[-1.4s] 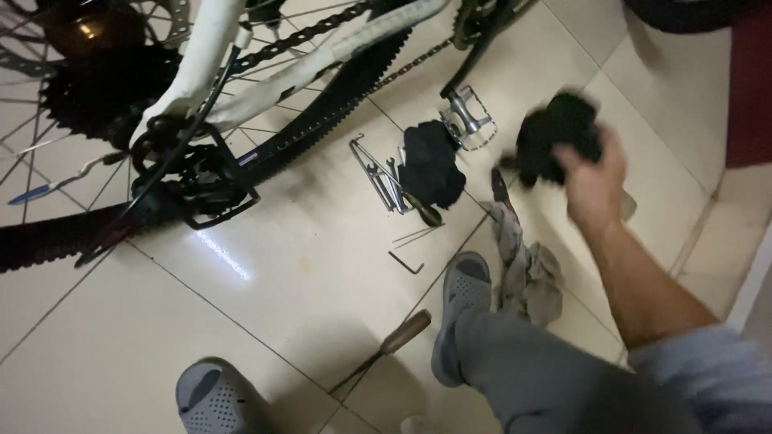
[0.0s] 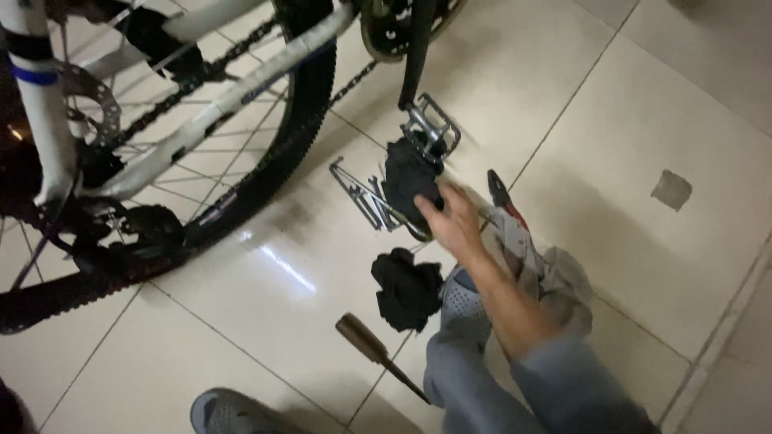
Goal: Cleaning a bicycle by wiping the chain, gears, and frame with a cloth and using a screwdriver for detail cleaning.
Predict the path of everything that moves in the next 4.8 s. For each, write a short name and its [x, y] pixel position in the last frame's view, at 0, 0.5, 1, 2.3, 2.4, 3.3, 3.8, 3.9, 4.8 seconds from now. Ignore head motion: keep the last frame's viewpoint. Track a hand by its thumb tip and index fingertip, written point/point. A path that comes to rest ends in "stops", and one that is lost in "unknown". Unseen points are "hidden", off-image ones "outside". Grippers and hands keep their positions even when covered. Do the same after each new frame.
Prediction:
long black cloth: [410, 181] [443, 23] [427, 63] [332, 70] [316, 64] [87, 57] hidden hidden hidden
right hand: [412, 196]/[420, 192] [411, 32]/[444, 4] [407, 71]/[427, 52] [351, 91]/[349, 79] [323, 95]/[312, 99] [146, 107]/[85, 60] unknown

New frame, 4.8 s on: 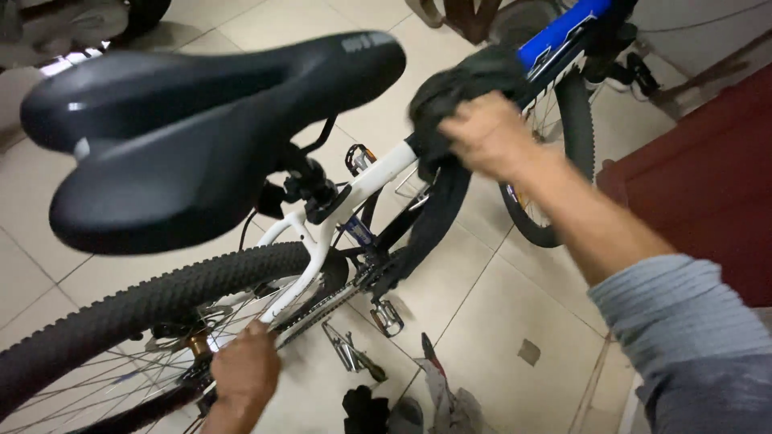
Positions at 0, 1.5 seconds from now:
long black cloth: [456, 118] [567, 41]
left hand: [275, 334]/[259, 339] [365, 193]/[362, 193]
right hand: [453, 138]/[454, 136] [587, 46]/[575, 5]

